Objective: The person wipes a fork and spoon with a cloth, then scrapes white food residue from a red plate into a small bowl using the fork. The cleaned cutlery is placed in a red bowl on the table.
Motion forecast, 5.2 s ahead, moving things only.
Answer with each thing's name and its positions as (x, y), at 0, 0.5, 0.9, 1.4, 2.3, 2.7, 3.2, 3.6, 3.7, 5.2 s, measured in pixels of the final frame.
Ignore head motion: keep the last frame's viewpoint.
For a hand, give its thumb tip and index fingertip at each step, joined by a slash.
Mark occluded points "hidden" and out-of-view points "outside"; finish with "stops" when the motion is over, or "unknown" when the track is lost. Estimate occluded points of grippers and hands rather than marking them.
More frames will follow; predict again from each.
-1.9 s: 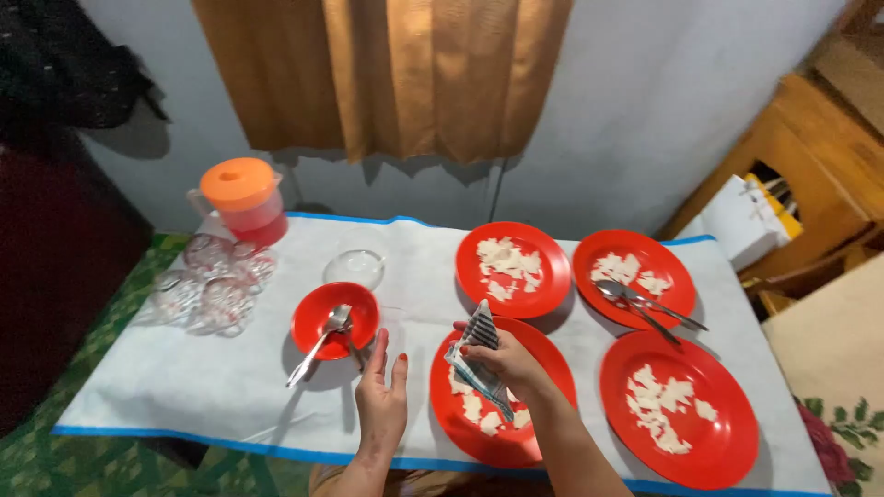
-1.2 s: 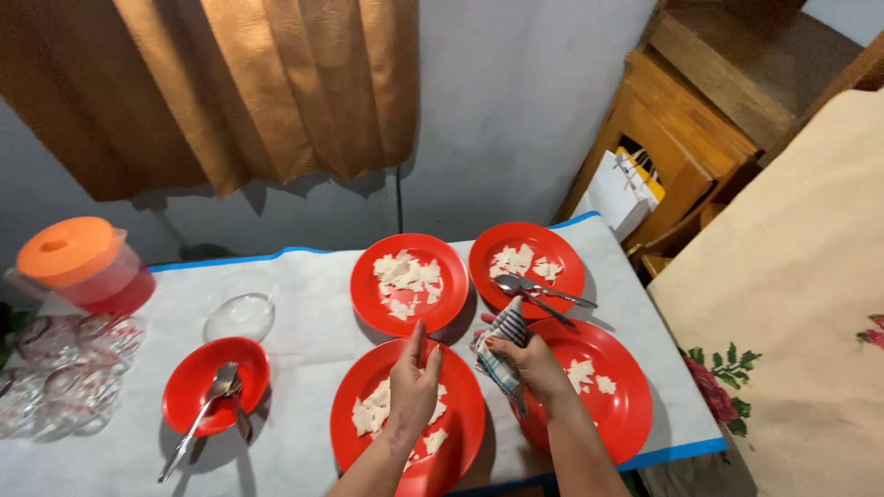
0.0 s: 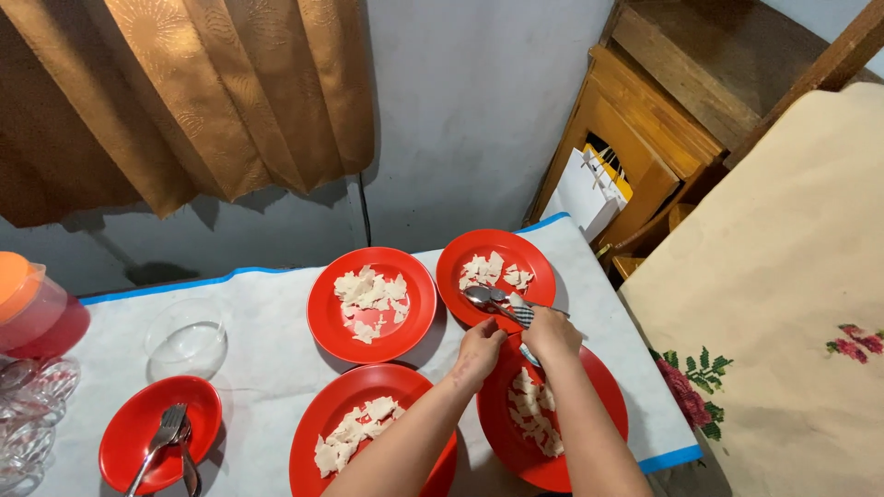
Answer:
striped dish cloth: (522, 318) (518, 314) (515, 317) (504, 326) (499, 339) (449, 335) (429, 328) (407, 352) (411, 348) (382, 350)
metal spoon: (490, 304) (489, 305) (489, 303) (476, 315) (446, 342) (428, 379) (395, 390) (373, 400) (374, 395) hidden
left hand: (512, 334)/(500, 320) (515, 329)/(504, 318) (520, 328)/(512, 317) (493, 314)/(497, 315) (449, 357)/(462, 351) (432, 381)/(442, 394) (392, 400)/(414, 405) (379, 398)/(396, 396) (375, 401)/(393, 405) (367, 398)/(376, 413)
right hand: (528, 335)/(536, 320) (526, 333)/(529, 322) (523, 334)/(530, 328) (510, 341)/(520, 336) (497, 302)/(500, 330) (431, 344)/(431, 342) (413, 329)/(416, 324) (388, 359)/(391, 351) (394, 360)/(397, 346) (366, 358)/(371, 365)

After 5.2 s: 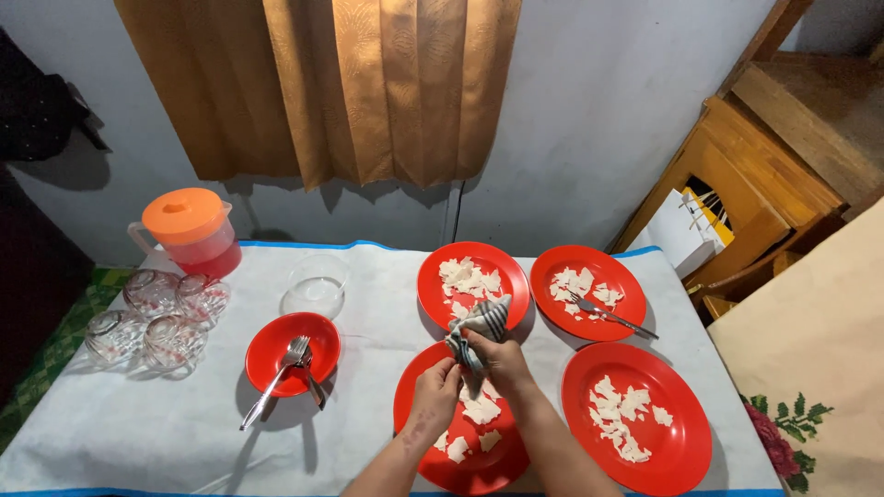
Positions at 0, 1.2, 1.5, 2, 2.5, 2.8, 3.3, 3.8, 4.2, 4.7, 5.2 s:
striped dish cloth: (478, 329) (492, 321) (498, 315) (484, 329) (496, 318) (478, 330) (499, 317) (484, 328) (499, 314) (479, 327) (484, 322)
left hand: (458, 367)/(464, 382) (447, 373)/(462, 383) (459, 373)/(473, 384) (454, 366)/(468, 379) (461, 372)/(475, 383) (458, 364)/(469, 377) (464, 373)/(479, 383) (458, 367)/(470, 378) (461, 372)/(477, 383) (458, 365)/(471, 377) (464, 366)/(480, 371)
right hand: (463, 331)/(465, 339) (478, 329)/(481, 323) (483, 306)/(526, 294) (467, 336)/(470, 337) (478, 315)/(492, 309) (464, 334)/(461, 329) (485, 310)/(496, 301) (469, 338)/(468, 332) (481, 308)/(488, 301) (464, 336)/(465, 331) (468, 318)/(469, 320)

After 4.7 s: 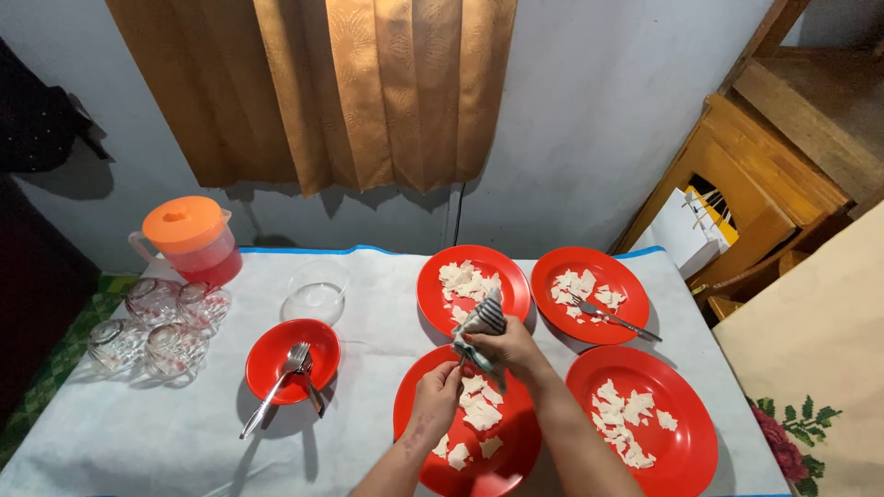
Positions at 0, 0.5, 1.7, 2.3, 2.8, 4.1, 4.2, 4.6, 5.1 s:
striped dish cloth: (479, 330) (485, 324) (482, 329) (465, 334) (486, 319) (491, 333) (495, 329) (473, 340) (502, 336)
metal spoon: (461, 359) hidden (461, 361) (460, 330) (462, 354) (464, 366) (466, 368) (468, 337) (496, 329)
left hand: (458, 368)/(472, 380) (464, 369)/(481, 374) (454, 377)/(470, 387) (453, 369)/(461, 384) (454, 378)/(471, 388) (455, 385)/(467, 398) (457, 389)/(469, 402) (457, 379)/(463, 395) (463, 393)/(471, 411)
right hand: (465, 339)/(466, 333) (469, 320)/(470, 322) (469, 343)/(468, 335) (450, 336)/(451, 341) (467, 318)/(468, 331) (474, 343)/(478, 334) (479, 333)/(483, 328) (460, 339)/(459, 345) (497, 327)/(489, 338)

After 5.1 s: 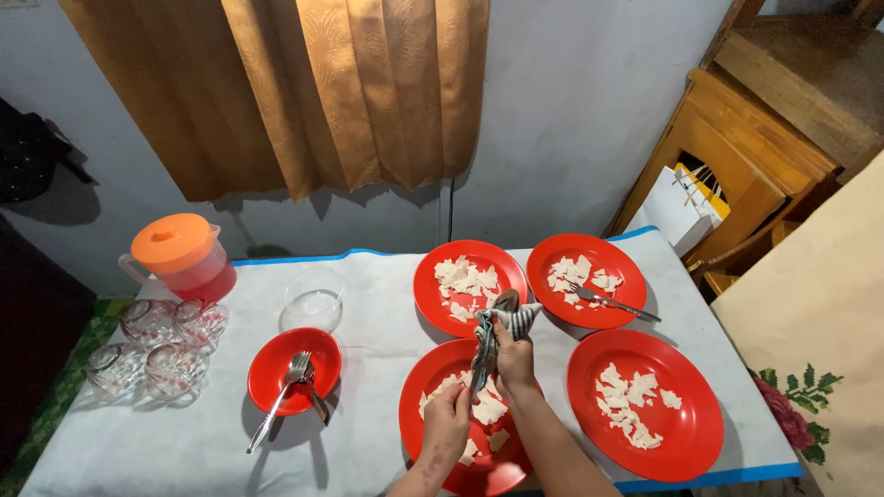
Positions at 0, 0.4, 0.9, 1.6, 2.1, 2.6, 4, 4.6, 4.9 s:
striped dish cloth: (501, 329) (488, 346) (468, 367) (477, 365) (474, 390) (470, 375) (481, 365) (476, 385) (480, 366)
metal spoon: (495, 322) (479, 335) (455, 339) (463, 341) (443, 342) (455, 347) (463, 344) (451, 348) (463, 340)
left hand: (466, 389)/(476, 406) (446, 353)/(465, 360) (448, 316)/(456, 318) (461, 331)/(466, 339) (427, 302)/(433, 308) (448, 320)/(454, 324) (464, 329)/(467, 339) (443, 314)/(451, 317) (463, 324)/(468, 333)
right hand: (495, 320)/(488, 332) (474, 342)/(473, 349) (452, 362)/(452, 367) (460, 352)/(457, 349) (461, 382)/(470, 381) (455, 367)/(455, 367) (465, 357)/(462, 356) (457, 390)/(458, 379) (461, 364)/(462, 360)

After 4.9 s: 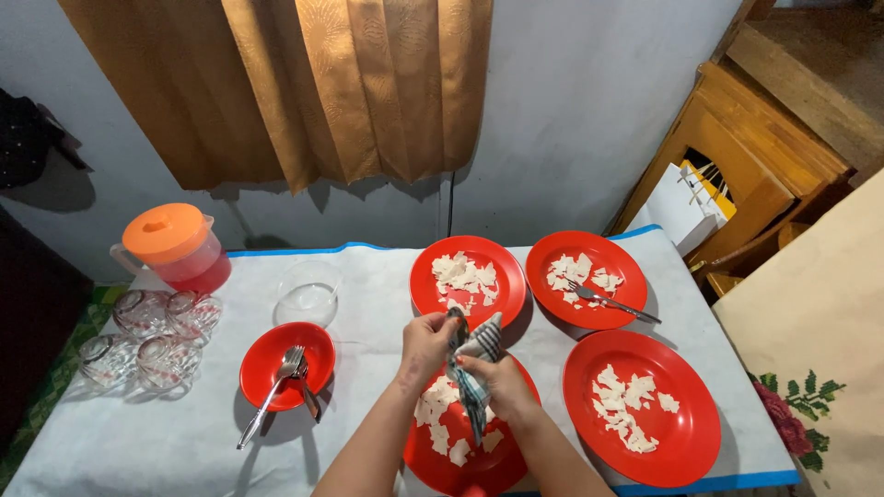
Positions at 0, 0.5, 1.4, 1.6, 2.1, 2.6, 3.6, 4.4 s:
striped dish cloth: (475, 362) (508, 352) (544, 321) (514, 333) (488, 358) (502, 333) (510, 320) (510, 325)
metal spoon: (459, 335) (445, 328) (490, 345) (493, 336) (471, 330) (454, 349) (470, 356) (470, 359)
left hand: (459, 320)/(464, 329) (410, 310)/(416, 310) (463, 371)/(457, 380) (464, 365)/(463, 372) (445, 334)/(447, 311) (433, 354)/(434, 361) (456, 375)/(467, 388) (457, 381)/(467, 394)
right hand: (457, 360)/(458, 356) (496, 349)/(497, 341) (529, 312)/(535, 307) (499, 327)/(501, 322) (473, 368)/(471, 351) (485, 347)/(491, 331) (495, 320)/(495, 307) (494, 328)/(495, 315)

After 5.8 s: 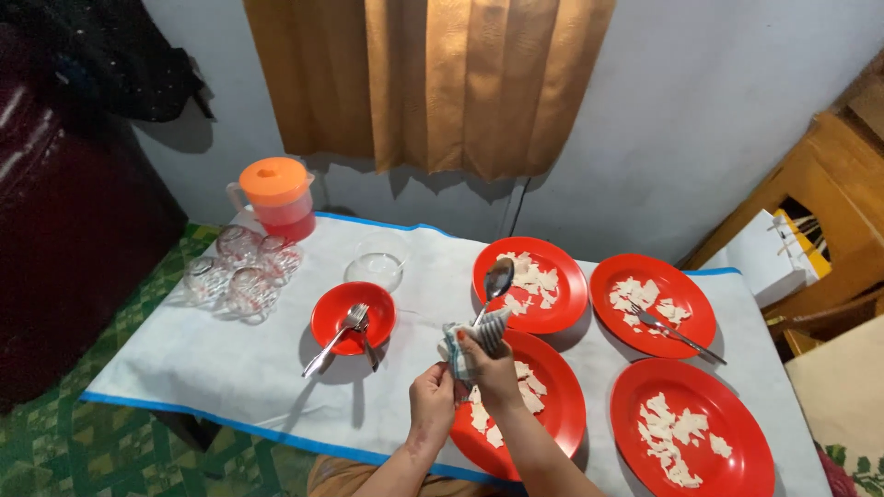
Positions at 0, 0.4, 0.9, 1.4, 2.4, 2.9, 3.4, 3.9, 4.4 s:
striped dish cloth: (474, 341) (426, 358) (412, 351) (407, 351) (398, 345) (403, 348) (411, 358) (405, 375) (406, 379)
metal spoon: (485, 305) (421, 310) (389, 329) (382, 337) (369, 336) (371, 346) stops
left hand: (452, 368)/(460, 388) (419, 390)/(428, 414) (338, 357)/(342, 362) (336, 363)/(339, 365) (334, 363)/(330, 354) (335, 366)/(332, 358) (364, 374)/(365, 364) (374, 382)/(386, 380) (373, 389)/(383, 362)
right hand: (460, 336)/(457, 329) (414, 347)/(422, 361) (399, 349)/(398, 353) (396, 353)/(396, 349) (379, 341)/(385, 333) (387, 353)/(389, 353) (401, 365)/(403, 363) (392, 377)/(393, 369) (398, 381)/(394, 376)

